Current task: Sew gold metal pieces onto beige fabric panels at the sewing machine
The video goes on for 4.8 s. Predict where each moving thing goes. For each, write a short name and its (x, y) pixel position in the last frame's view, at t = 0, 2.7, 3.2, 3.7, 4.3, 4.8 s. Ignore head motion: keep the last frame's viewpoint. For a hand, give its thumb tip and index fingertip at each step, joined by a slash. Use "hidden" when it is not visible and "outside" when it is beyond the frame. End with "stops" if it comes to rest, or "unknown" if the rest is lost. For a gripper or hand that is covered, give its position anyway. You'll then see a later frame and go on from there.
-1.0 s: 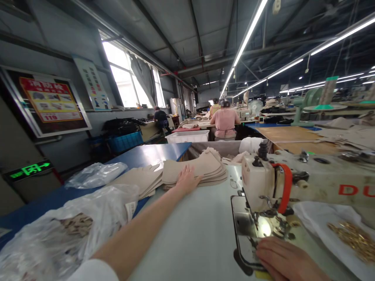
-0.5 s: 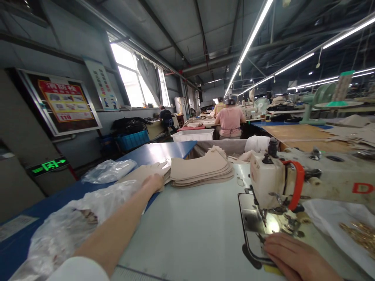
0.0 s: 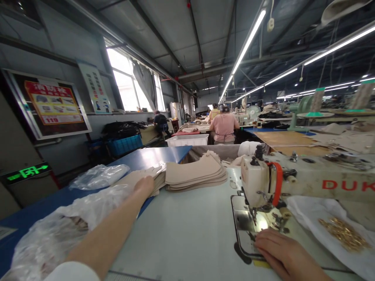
beige fabric panel: (136, 178) (202, 229) (206, 228) (203, 232) (192, 245) (192, 245)
small gold metal ring: hidden hidden (316, 211) (314, 219) (252, 230) (255, 234)
left hand: (157, 181)/(154, 178) (240, 229)/(240, 232) (242, 223)/(241, 226) (246, 230)/(249, 236) (245, 235)/(246, 244) (251, 239)/(251, 249)
right hand: (260, 249)/(254, 252) (332, 222)/(322, 223) (321, 216)/(319, 219) (320, 225)/(311, 224) (259, 239)/(255, 233) (261, 242)/(252, 238)

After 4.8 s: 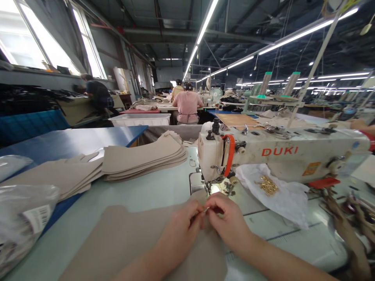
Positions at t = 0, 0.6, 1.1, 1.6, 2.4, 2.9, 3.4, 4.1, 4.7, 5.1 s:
beige fabric panel: (138, 240) (138, 240) (138, 240) (138, 240) (138, 240) (138, 240) (138, 240) (138, 240) (141, 248) (140, 248)
small gold metal ring: (207, 209) (206, 205) (206, 208) (204, 207) (201, 218) (201, 215) (204, 213) (203, 213) (200, 207) (205, 205)
small beige fabric tab: (203, 210) (203, 209) (204, 210) (197, 206) (200, 221) (199, 215) (201, 213) (202, 215) (204, 207) (207, 205)
left hand: (203, 214)/(203, 223) (203, 212)/(202, 218) (204, 212)/(201, 215) (203, 208)/(202, 204) (199, 224)/(200, 222) (195, 220)/(196, 218) (204, 217)/(199, 211) (200, 215)/(198, 214) (196, 223)/(201, 205) (204, 208)/(206, 216)
right hand: (212, 214)/(204, 213) (209, 208)/(201, 207) (210, 209)/(207, 210) (203, 210)/(208, 210) (202, 223)/(206, 216) (206, 219)/(209, 220) (206, 216)/(210, 217) (206, 215)/(208, 215) (204, 209)/(207, 211) (207, 207)/(209, 211)

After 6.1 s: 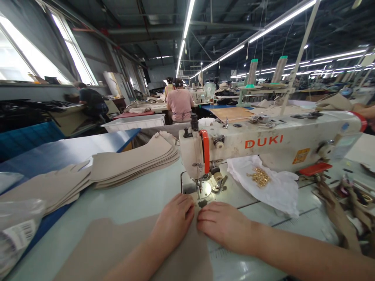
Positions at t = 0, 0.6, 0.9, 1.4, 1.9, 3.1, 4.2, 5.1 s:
beige fabric panel: (134, 248) (136, 246) (135, 247) (135, 248) (133, 249) (150, 223) (146, 226) (148, 226)
left hand: (192, 206)/(194, 215) (195, 204)/(197, 211) (195, 205)/(196, 212) (196, 204)/(197, 212) (196, 205)/(197, 213) (198, 191)/(203, 194) (196, 197)/(202, 193) (197, 193)/(204, 190)
right hand: (200, 233)/(200, 230) (200, 234)/(199, 232) (201, 230)/(199, 227) (201, 229)/(199, 226) (201, 222)/(198, 220) (204, 205)/(201, 203) (204, 208)/(203, 208) (206, 205)/(203, 206)

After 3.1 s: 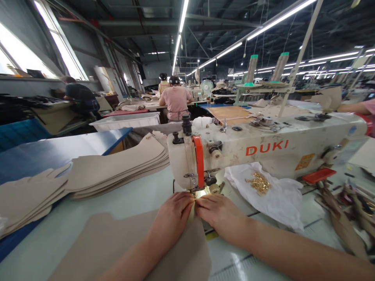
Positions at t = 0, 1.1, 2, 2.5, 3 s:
beige fabric panel: (134, 245) (129, 250) (131, 249) outside (61, 243)
left hand: (192, 202)/(197, 205) (190, 209)/(197, 203) (191, 205)/(199, 200) (173, 246)/(185, 224) outside/(44, 251)
right hand: (199, 218)/(196, 215) (199, 222)/(198, 222) (201, 218)/(198, 219) (192, 254)/(188, 253) (191, 250)/(188, 253)

